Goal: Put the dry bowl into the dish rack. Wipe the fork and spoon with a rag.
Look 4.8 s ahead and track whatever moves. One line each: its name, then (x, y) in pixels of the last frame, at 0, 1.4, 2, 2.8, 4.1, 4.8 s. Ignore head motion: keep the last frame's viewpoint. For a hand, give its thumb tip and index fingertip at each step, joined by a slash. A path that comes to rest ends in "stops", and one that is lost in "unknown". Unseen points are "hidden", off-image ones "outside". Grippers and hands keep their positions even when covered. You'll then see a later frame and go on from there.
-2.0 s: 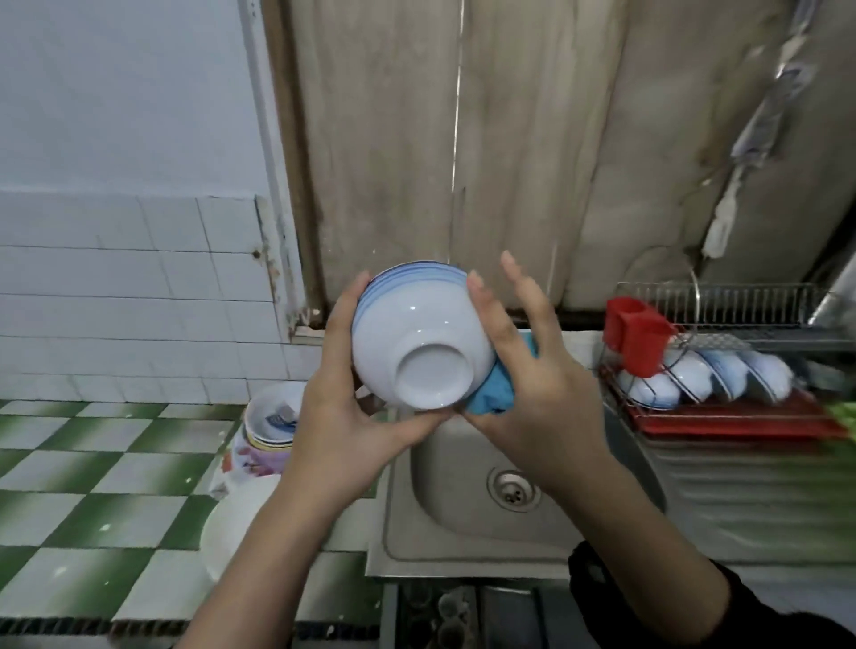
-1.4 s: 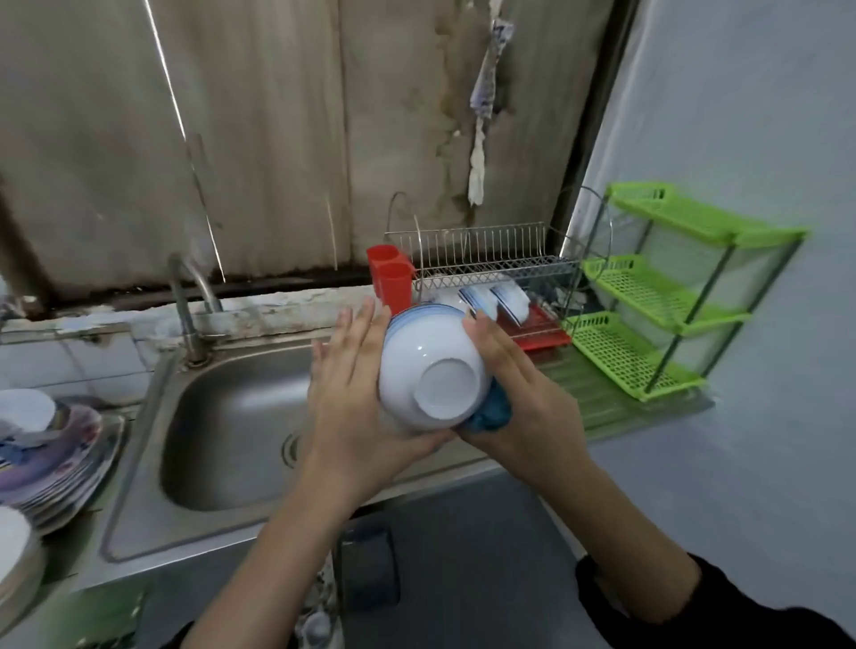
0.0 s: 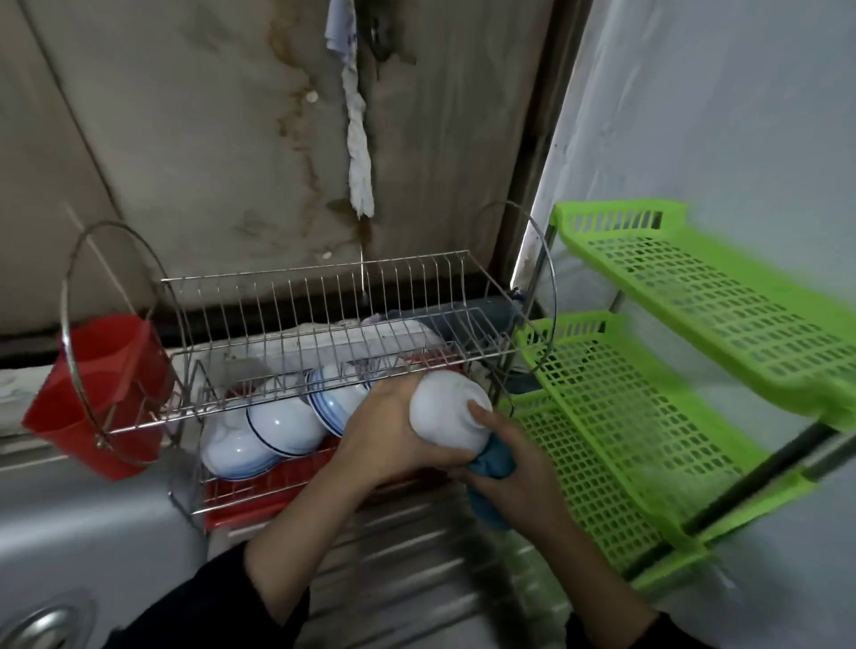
white bowl with blue rim: (449, 411) (445, 379) (452, 380) (456, 380) hidden hidden
light blue rag: (491, 475) (454, 443) (463, 443) (455, 466) outside outside
left hand: (475, 455)/(446, 388) (438, 398)/(415, 375) (421, 406)/(398, 344) (393, 446)/(381, 408) unknown
right hand: (450, 466)/(467, 402) (423, 420)/(465, 370) (444, 413)/(475, 363) (424, 449)/(434, 420) unknown

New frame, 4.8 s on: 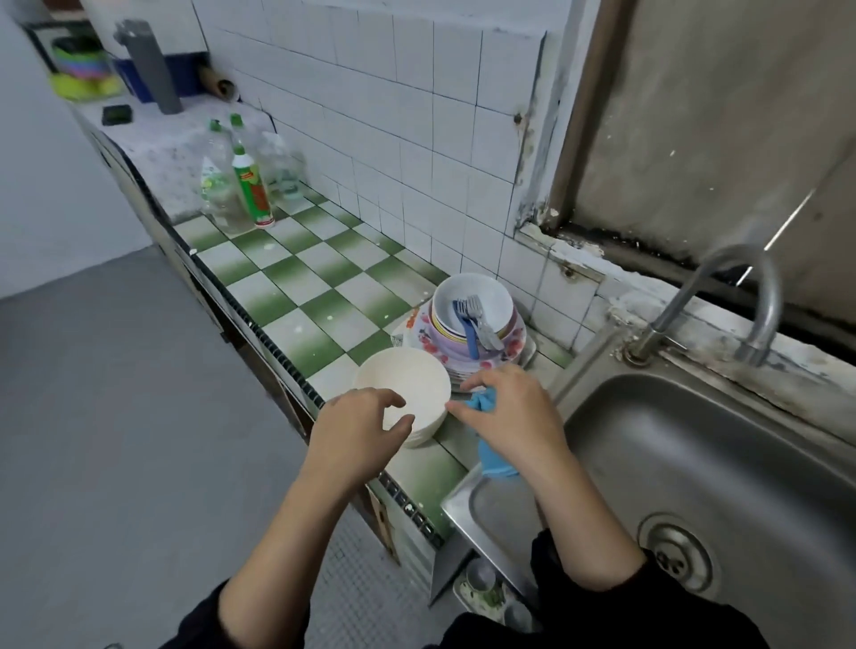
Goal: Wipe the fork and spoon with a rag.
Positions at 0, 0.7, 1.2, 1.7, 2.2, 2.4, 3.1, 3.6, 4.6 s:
light blue rag: (488, 431) (509, 375) (502, 381) (485, 327) (514, 313) (486, 300) (515, 264) (534, 259) (520, 226)
metal fork: (481, 324) (481, 324) (481, 324) (468, 308) (476, 275) (501, 248) (521, 254) (496, 271) (477, 251)
left hand: (410, 409)/(404, 395) (438, 328)/(444, 332) (469, 330)/(475, 333) (477, 311)/(475, 321) (456, 289)/(466, 291) (473, 280)/(482, 274) (466, 276)/(478, 280) (448, 277)/(464, 277) (420, 259)/(437, 260)
right hand: (448, 401)/(461, 385) (481, 334)/(490, 328) (476, 345)/(483, 342) (458, 327)/(462, 325) (533, 282)/(523, 290) (488, 276)/(511, 255) (546, 224)/(525, 231) (525, 238)/(542, 239) (545, 195)/(576, 166)

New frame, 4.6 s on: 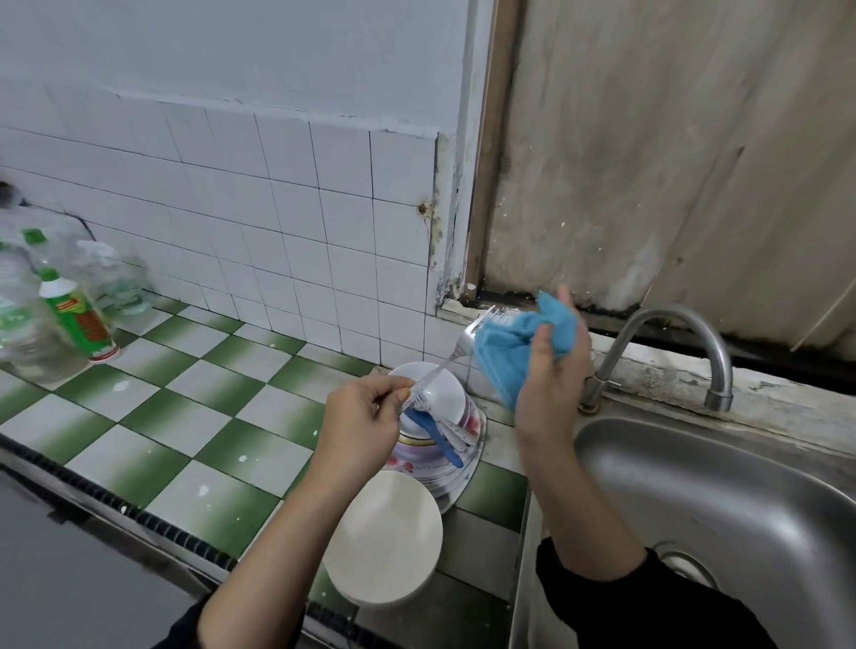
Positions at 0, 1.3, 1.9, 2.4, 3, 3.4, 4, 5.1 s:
light blue rag: (522, 345) (485, 334) (501, 335) (553, 328) (454, 385) (449, 439) (475, 482) (463, 370)
metal fork: (447, 360) (455, 355) (470, 356) (475, 347) (471, 376) (432, 357) (398, 357) (395, 368)
left hand: (394, 390)/(413, 386) (405, 388)/(428, 384) (433, 367)/(454, 365) (426, 379)/(444, 377) (418, 317)/(415, 292) (413, 327)/(395, 271) (376, 325)/(346, 273) (378, 328)/(358, 276)
right hand: (541, 312)/(565, 280) (539, 278)/(488, 293) (500, 302)/(508, 308) (584, 288)/(573, 298) (448, 344)/(456, 326) (429, 401)/(458, 387) (440, 455)/(457, 430) (459, 330)/(472, 321)

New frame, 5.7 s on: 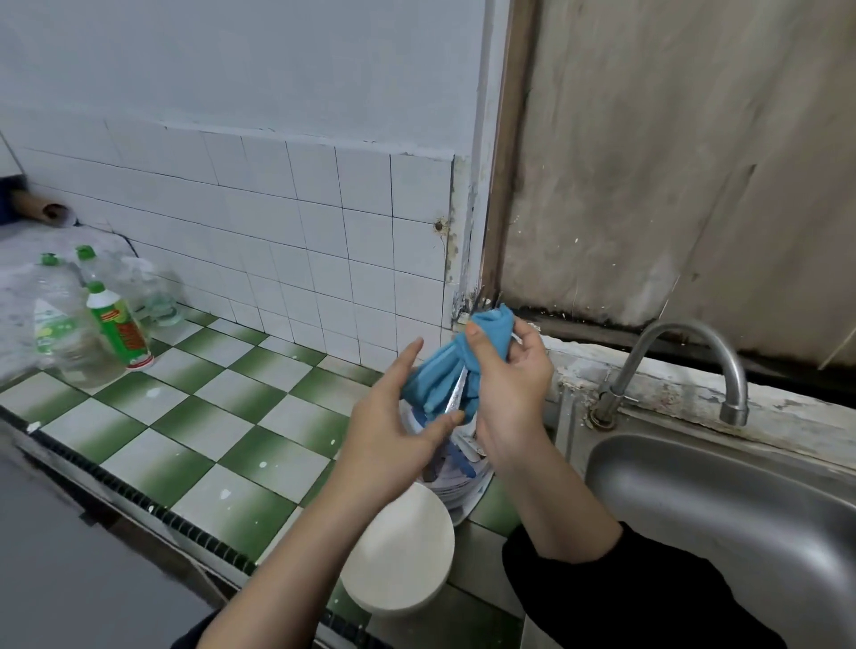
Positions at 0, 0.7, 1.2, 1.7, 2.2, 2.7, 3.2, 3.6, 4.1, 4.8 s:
light blue rag: (459, 364) (476, 355) (457, 363) (525, 335) (552, 413) outside outside outside outside outside
metal fork: (461, 381) (465, 358) (445, 366) (426, 374) (505, 357) (789, 467) outside outside outside outside
left hand: (457, 410)/(425, 328) (443, 408)/(435, 324) (417, 415)/(451, 365) (387, 414)/(415, 383) (455, 403)/(482, 374) (725, 514)/(752, 488) outside outside outside outside
right hand: (469, 326)/(492, 315) (489, 317)/(507, 312) (461, 325)/(486, 319) (547, 281)/(584, 289) (545, 342)/(585, 306) (842, 415)/outside outside outside outside outside

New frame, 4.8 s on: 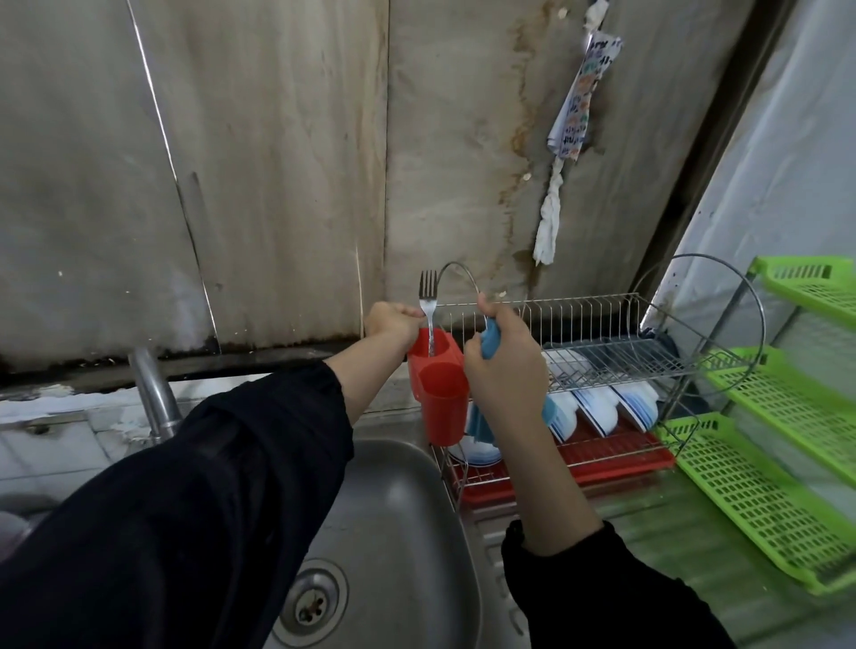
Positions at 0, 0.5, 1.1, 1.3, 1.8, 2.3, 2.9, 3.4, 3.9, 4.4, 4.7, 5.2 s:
light blue rag: (487, 361) (449, 391) (43, 574) outside outside outside outside outside outside outside outside outside
metal fork: (429, 321) (409, 325) (409, 325) (409, 325) hidden hidden hidden hidden hidden hidden hidden hidden
left hand: (421, 321)/(425, 319) (369, 359)/(381, 347) outside/(5, 527) outside outside outside outside outside outside outside outside outside
right hand: (476, 337)/(477, 299) (431, 355)/(436, 325) (10, 521)/outside outside outside outside outside outside outside outside outside outside

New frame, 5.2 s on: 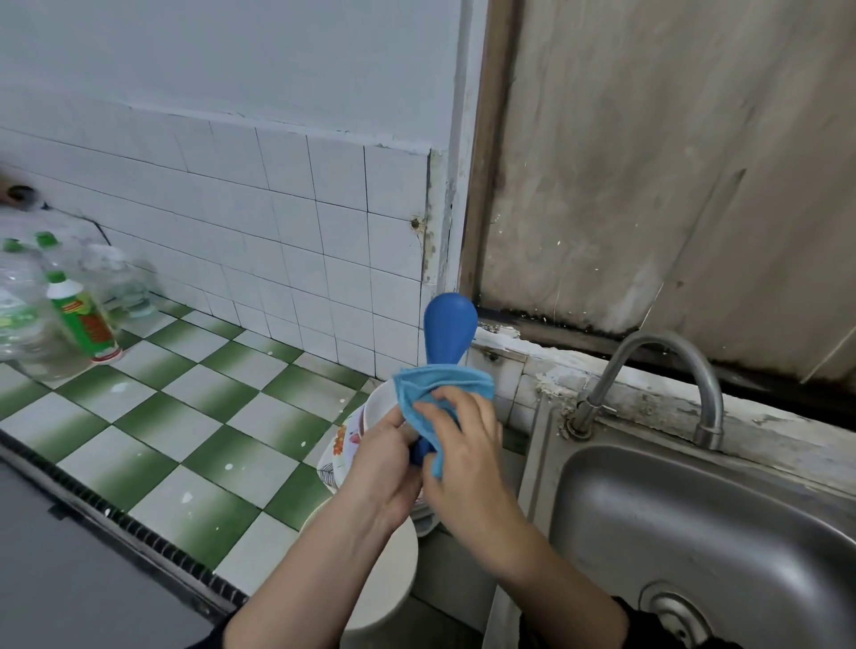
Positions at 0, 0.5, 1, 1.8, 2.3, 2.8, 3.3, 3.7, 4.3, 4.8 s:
light blue rag: (439, 399) (444, 438) (468, 408) (484, 355) (483, 359) (492, 382) (503, 364) (487, 392) (440, 402) (465, 390)
blue plastic spoon: (443, 355) (414, 311) (466, 354) (464, 385) (432, 387) (420, 397) (443, 393) (417, 389) (394, 401) (394, 393)
left hand: (431, 417)/(446, 392) (384, 375)/(400, 347) (421, 401)/(437, 377) (400, 421)/(420, 408) (367, 422)/(387, 408) (371, 426)/(397, 410) (403, 420)/(424, 400) (365, 406)/(390, 386) (379, 385)/(398, 396) (361, 384)/(399, 369)
right hand: (435, 449)/(420, 399) (469, 429)/(439, 400) (503, 388)/(461, 369) (552, 348)/(495, 339) (484, 355)/(475, 314) (459, 382)/(469, 332) (513, 324)/(516, 340) (459, 358)/(477, 364) (402, 424)/(394, 386) (419, 401)/(418, 385)

